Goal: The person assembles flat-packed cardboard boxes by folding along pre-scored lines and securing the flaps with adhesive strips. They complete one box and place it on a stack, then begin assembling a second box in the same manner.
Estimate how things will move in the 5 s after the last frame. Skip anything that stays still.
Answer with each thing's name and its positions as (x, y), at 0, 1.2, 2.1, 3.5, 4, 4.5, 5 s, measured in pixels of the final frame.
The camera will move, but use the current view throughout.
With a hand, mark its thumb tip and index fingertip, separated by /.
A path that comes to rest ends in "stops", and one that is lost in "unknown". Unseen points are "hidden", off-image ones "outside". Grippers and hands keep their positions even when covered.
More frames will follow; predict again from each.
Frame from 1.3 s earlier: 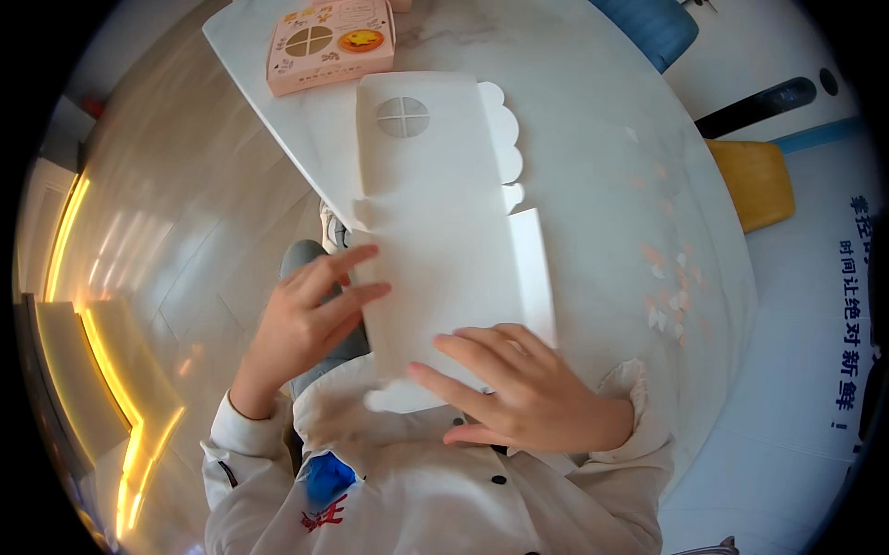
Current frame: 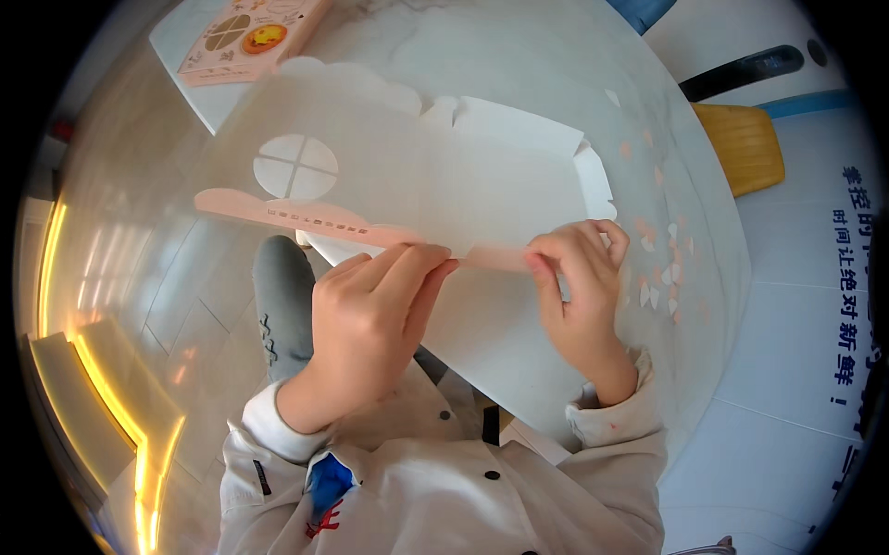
pink windowed cardboard box blank: (424, 173) (454, 167) (504, 139) (604, 169) (600, 180) (598, 183) (591, 180)
left hand: (437, 262)/(439, 255) (434, 263)/(434, 264) (462, 252)/(481, 235) (486, 248)/(515, 219) (496, 261)/(522, 240) (480, 260)/(508, 248) (471, 259)/(502, 238)
right hand: (532, 253)/(534, 262) (498, 253)/(503, 253) (510, 239)/(512, 231) (526, 240)/(533, 225) (536, 262)/(545, 249) (539, 256)/(532, 240) (536, 258)/(531, 246)

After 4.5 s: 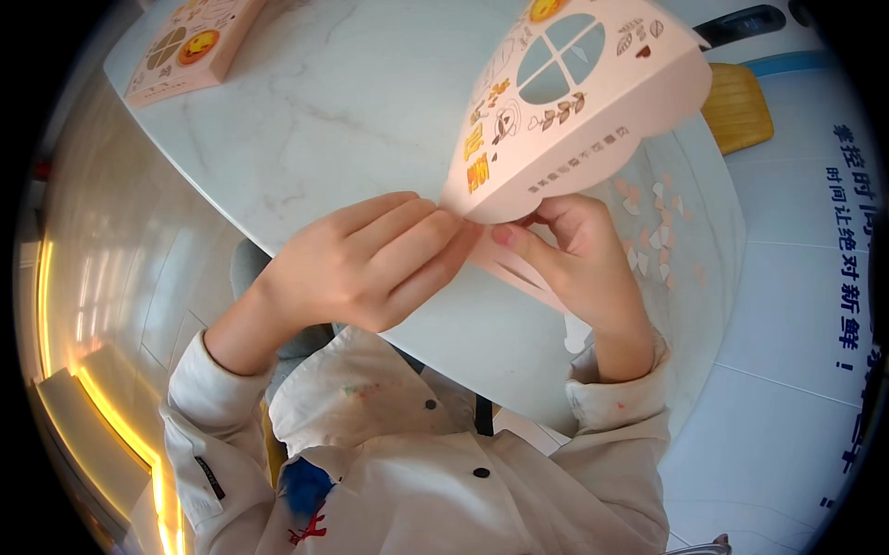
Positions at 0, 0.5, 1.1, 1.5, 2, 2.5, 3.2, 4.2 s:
pink windowed cardboard box blank: (556, 139) (547, 137) (542, 145) (538, 147) (436, 130) (439, 123) (503, 127) (551, 130)
left hand: (424, 244)/(452, 227) (415, 244)/(442, 216) (418, 242)/(435, 232) (419, 236)/(438, 225) (400, 226)/(417, 198) (401, 219)/(410, 205) (412, 244)/(428, 232) (427, 235)/(460, 204)
right hand: (494, 233)/(485, 215) (492, 235)/(485, 222) (490, 239)/(481, 220) (482, 228)/(482, 218) (487, 220)/(487, 219) (488, 219)/(491, 213) (479, 224)/(480, 219) (515, 234)/(514, 228)

